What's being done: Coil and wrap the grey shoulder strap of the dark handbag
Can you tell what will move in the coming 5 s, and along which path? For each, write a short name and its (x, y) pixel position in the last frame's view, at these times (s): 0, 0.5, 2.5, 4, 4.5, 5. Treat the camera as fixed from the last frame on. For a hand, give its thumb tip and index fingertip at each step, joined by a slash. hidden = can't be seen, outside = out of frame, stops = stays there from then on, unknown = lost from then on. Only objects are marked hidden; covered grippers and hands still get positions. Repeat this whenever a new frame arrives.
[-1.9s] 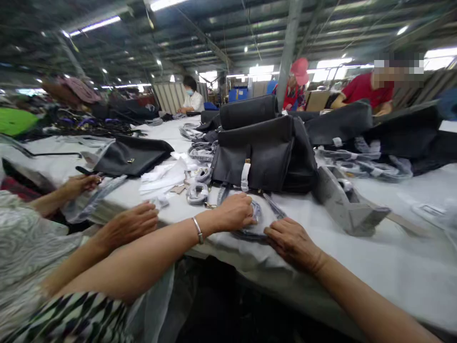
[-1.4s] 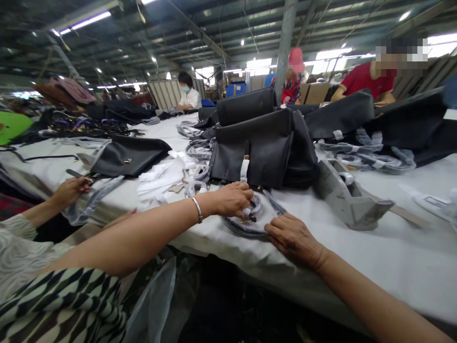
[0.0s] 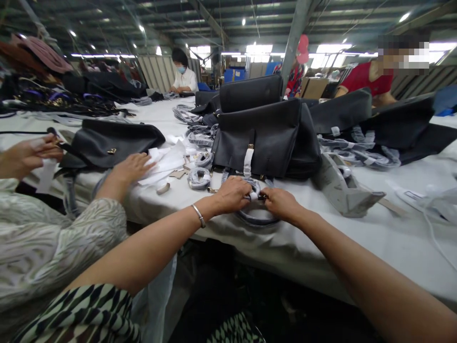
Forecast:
coiled grey shoulder strap: (254, 191) (258, 209) (254, 200) hidden hidden (255, 194)
dark handbag with wrapped handles: (256, 141) (256, 141) (259, 132) (251, 131) stops
left hand: (248, 200)/(247, 197) (245, 213)/(250, 215) (257, 214)/(255, 204) unknown
right hand: (268, 200)/(262, 200) (274, 212)/(270, 209) (284, 123)/(293, 121) (272, 202)/(267, 196) (262, 202)/(262, 203) (268, 214)/(268, 207)

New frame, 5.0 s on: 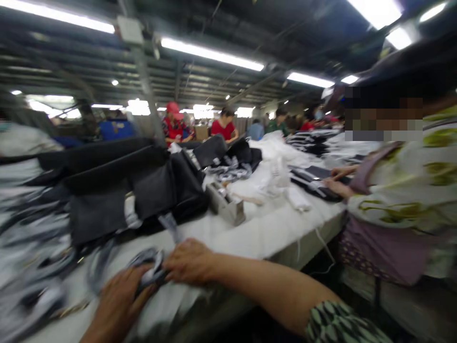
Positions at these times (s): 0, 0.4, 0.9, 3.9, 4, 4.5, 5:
coiled grey shoulder strap: (146, 267) (148, 268) (149, 266) (142, 280) (138, 273) (147, 267) (150, 266)
beige cardboard strip: hidden hidden hidden outside outside (170, 253) (198, 244)
right hand: (169, 279)/(170, 269) (170, 270)/(174, 270) (170, 262)/(168, 269) outside outside (183, 257)/(177, 263) (201, 250)/(209, 240)

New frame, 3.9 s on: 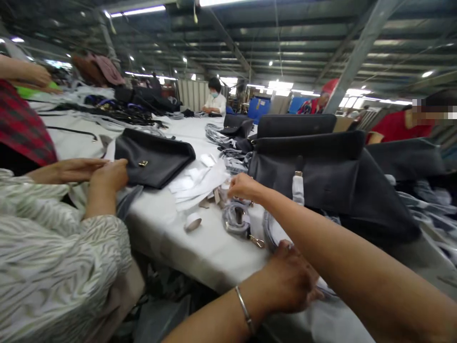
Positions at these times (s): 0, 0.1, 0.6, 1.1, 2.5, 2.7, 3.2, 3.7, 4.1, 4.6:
coiled grey shoulder strap: (314, 274) (311, 263) (322, 267) (322, 266) hidden (316, 264) (313, 258) (318, 258) (326, 264) (323, 272)
beige cardboard strip: (223, 194) (226, 190) (403, 305) (377, 291) (225, 188) stops
beige cardboard strip: hidden hidden hidden hidden (239, 172) (263, 189) outside (363, 320) (371, 334) (348, 333)
left hand: (322, 296)/(314, 276) (327, 299)/(315, 275) (327, 296)/(329, 279) (326, 292)/(323, 274) (325, 294)/(321, 276) (325, 295)/(313, 277) (328, 273)/(319, 258) (325, 274)/(307, 238) (335, 295)/(323, 271) (331, 304)/(328, 284)
right hand: (224, 196)/(228, 194) (233, 193)/(236, 189) outside (409, 321)/(414, 311) (234, 178)/(234, 179) (256, 189)/(254, 187) outside (333, 285)/(330, 287) (333, 287)/(320, 273) (373, 306)/(353, 286)

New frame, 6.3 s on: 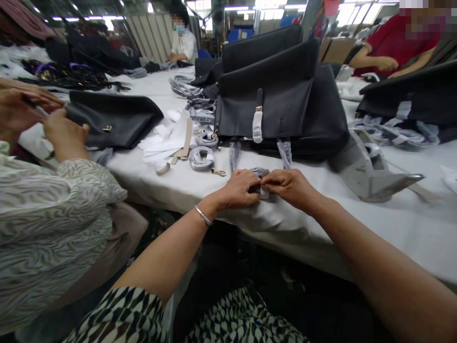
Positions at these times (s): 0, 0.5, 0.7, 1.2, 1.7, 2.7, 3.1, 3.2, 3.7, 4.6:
beige cardboard strip: (264, 191) (263, 186) (261, 178) (263, 187) (262, 186) (264, 189) stops
left hand: (259, 196)/(262, 187) (262, 189)/(261, 186) (263, 189)/(262, 165) (263, 191)/(263, 186) (263, 191)/(264, 186) (259, 185)/(259, 190) stops
right hand: (265, 186)/(260, 187) (264, 182)/(267, 181) (263, 182)/(266, 173) (262, 183)/(269, 178) (265, 178)/(268, 176) (267, 180)/(268, 180) (268, 181)/(269, 184) (269, 182)/(269, 185) (272, 193)/(268, 194) (268, 198)/(266, 197)

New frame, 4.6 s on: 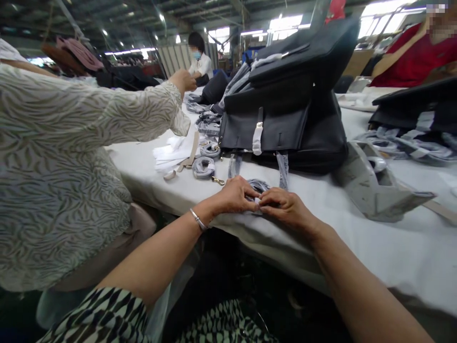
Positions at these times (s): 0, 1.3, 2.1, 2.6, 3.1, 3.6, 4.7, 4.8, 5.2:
coiled grey shoulder strap: (256, 191) (257, 191) (258, 191) (257, 193) (256, 190) (257, 193) (254, 190) (255, 186) (248, 164)
beige cardboard strip: (257, 202) (258, 201) (257, 200) (256, 200) (257, 198) (260, 202) (257, 198) (257, 193) (245, 169)
right hand: (261, 208)/(259, 207) (402, 173)/(406, 186) (441, 173)/(448, 180) (455, 203)/outside (418, 223)/(438, 237) (259, 203)/(262, 211) (257, 213)/(258, 214) (258, 205)/(260, 208) (250, 178)/(256, 182)

